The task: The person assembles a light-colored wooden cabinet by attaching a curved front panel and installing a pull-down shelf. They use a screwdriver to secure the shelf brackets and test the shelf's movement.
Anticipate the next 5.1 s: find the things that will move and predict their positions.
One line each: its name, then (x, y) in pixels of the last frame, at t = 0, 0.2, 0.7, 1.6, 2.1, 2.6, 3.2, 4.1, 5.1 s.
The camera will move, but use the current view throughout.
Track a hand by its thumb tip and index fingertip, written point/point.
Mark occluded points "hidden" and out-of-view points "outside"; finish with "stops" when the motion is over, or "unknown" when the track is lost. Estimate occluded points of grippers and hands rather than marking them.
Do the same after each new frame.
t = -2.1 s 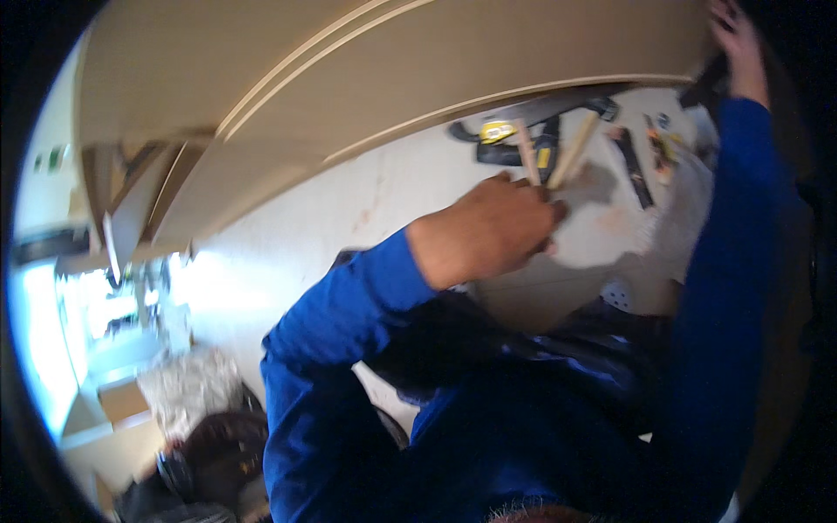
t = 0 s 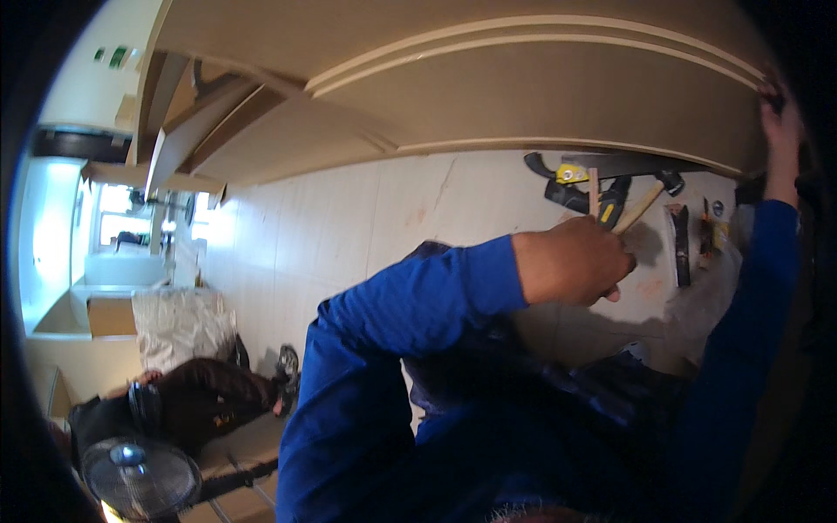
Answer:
black-handled screwdriver: hidden (752, 91) (756, 76) (765, 87) (771, 92) (771, 99) (760, 98) (757, 90) (760, 88)
upper wooden pull-down cabinet panel: (288, 26) (288, 26) (288, 26) outside outside outside outside outside outside
left hand: (608, 295)/(604, 270) (598, 293)/(605, 266) (598, 280)/(605, 256) unknown

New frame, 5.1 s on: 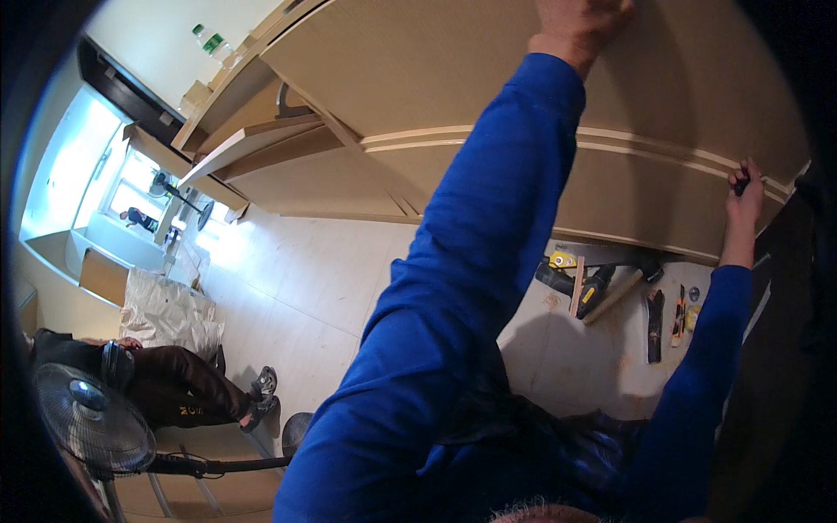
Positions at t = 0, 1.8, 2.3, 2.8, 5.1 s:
black-handled screwdriver: (741, 182) (754, 159) (759, 155) (739, 166) (716, 297)
upper wooden pull-down cabinet panel: (588, 85) (599, 44) (615, 43) (577, 40) (609, 28)
right hand: (749, 159)/(746, 158) (742, 145)/(745, 142) (745, 141)/(749, 140) (723, 135)/(726, 130) (709, 296)/(721, 280)

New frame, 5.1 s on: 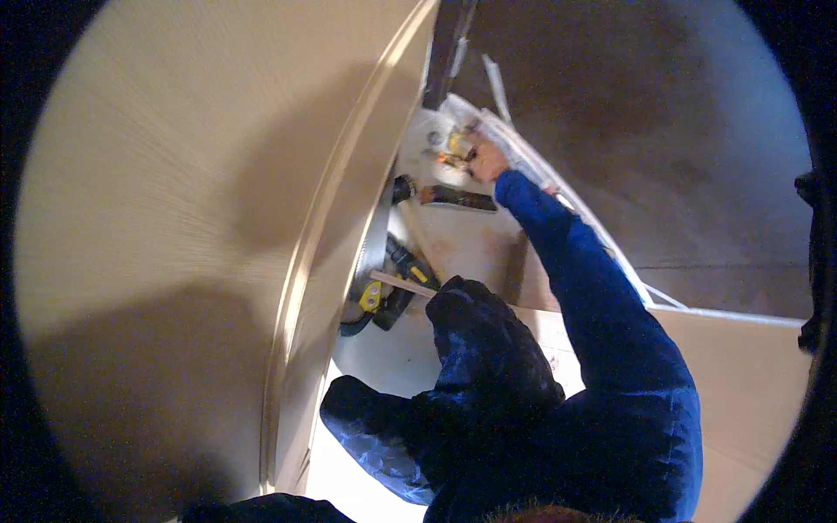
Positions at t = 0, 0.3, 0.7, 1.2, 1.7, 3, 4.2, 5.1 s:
black-handled screwdriver: (469, 154) (466, 172) (536, 222) hidden hidden (262, 273) hidden hidden
upper wooden pull-down cabinet panel: (170, 222) (170, 222) (170, 222) (232, 5) outside (175, 24) (107, 327) (94, 252)
lower wooden pull-down cabinet panel: (343, 261) (343, 261) (343, 261) (343, 261) (343, 261) (287, 229) (254, 331) (254, 331)
clear plastic bag: hidden hidden (490, 208) (486, 192) stops
brown cardboard piece: (534, 281) (534, 281) (534, 281) (552, 272) (553, 258) (493, 325) stops
flat black tool: (460, 199) (450, 190) (449, 213) stops
orange utility knife: (449, 160) (447, 169) (429, 177) stops
right hand: (462, 161)/(459, 137) (461, 175)/(460, 145) (522, 226)/(526, 195) (548, 288)/(569, 270) (544, 264)/(553, 255) (246, 268)/(248, 220) (452, 323)/(457, 311) (476, 287)/(491, 267)

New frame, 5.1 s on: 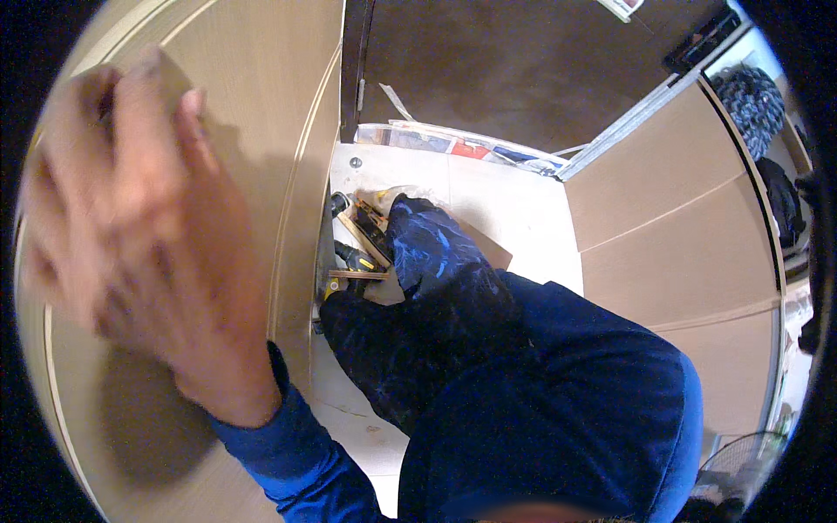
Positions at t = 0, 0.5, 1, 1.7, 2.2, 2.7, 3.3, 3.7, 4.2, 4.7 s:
black-handled screwdriver: hidden (465, 198) (352, 183) (81, 138) (86, 117) (92, 93) stops
upper wooden pull-down cabinet panel: (249, 131) (189, 169) (150, 261) (162, 351) (183, 494) (174, 431) (158, 414) (152, 410) (138, 400) (138, 385)
lower wooden pull-down cabinet panel: (303, 222) (303, 222) (303, 222) (303, 222) (303, 222) (303, 222) (280, 365) (273, 352) (265, 351) (306, 361)
brown cardboard piece: (487, 248) (475, 215) (449, 248) (449, 248) (449, 248) (449, 248) (449, 248) (449, 248) hidden hidden
left hand: (166, 116)/(142, 67) (125, 300)/(77, 295) (120, 358)/(85, 322) (138, 385)/(72, 389) (123, 365)/(66, 368) (129, 365)/(62, 369) (276, 389)/(270, 405) (246, 374)/(262, 379) (247, 398)/(265, 390) (193, 364)/(172, 381)
right hand: (446, 250)/(451, 237) (467, 210)/(465, 186) (358, 205)/(347, 191) (90, 109)/(78, 103) unknown

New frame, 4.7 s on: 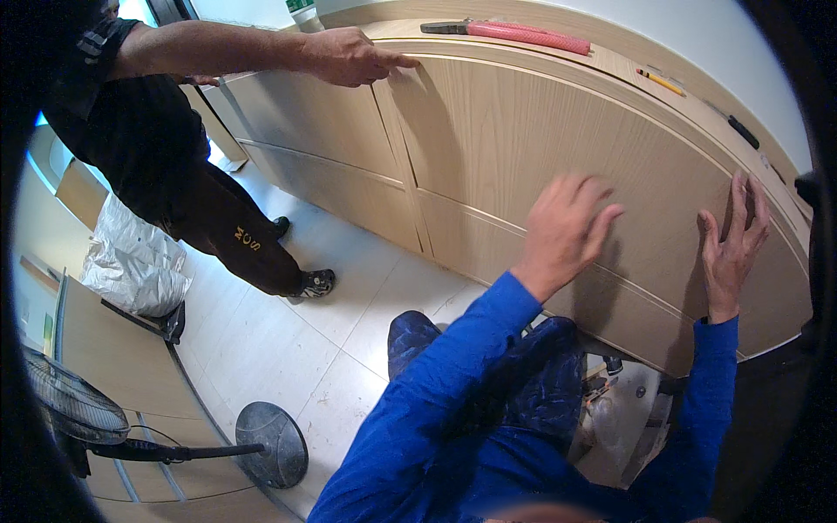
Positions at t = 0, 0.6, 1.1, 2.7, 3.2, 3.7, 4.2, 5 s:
upper wooden pull-down cabinet panel: (588, 163) (554, 164) (552, 162) hidden hidden (579, 161) (606, 164) (634, 185)
lower wooden pull-down cabinet panel: (582, 294) (582, 294) (582, 294) (582, 294) (582, 294) (582, 294) (582, 294) (608, 285)
left hand: (610, 215)/(601, 195) (666, 162)/(666, 145) (673, 150)/(672, 130) outside outside/(619, 507) (670, 411)/(673, 362) (696, 169)/(685, 134) (595, 263)/(553, 251)
right hand: (711, 209)/(737, 174) (725, 195)/(742, 179) (729, 184)/(742, 176) unknown

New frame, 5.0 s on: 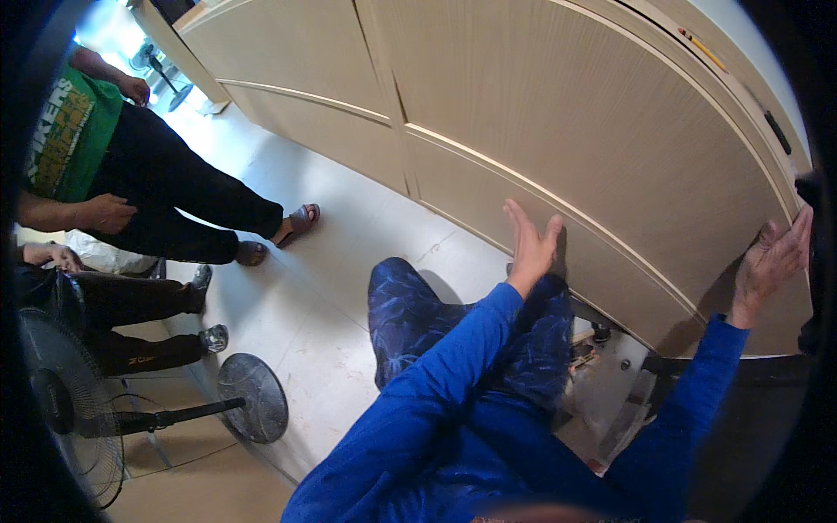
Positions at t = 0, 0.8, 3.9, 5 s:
upper wooden pull-down cabinet panel: (602, 137) (597, 133) (627, 152) (649, 168)
lower wooden pull-down cabinet panel: (569, 248) (567, 245) (553, 240) (586, 258)
left hand: (556, 221)/(508, 203) (567, 214)/(512, 199) (435, 138)/(437, 148) (475, 156)/(465, 170)
right hand: (770, 223)/(804, 202) (779, 219)/(789, 214) (785, 209)/(807, 201) (683, 345)/(674, 347)

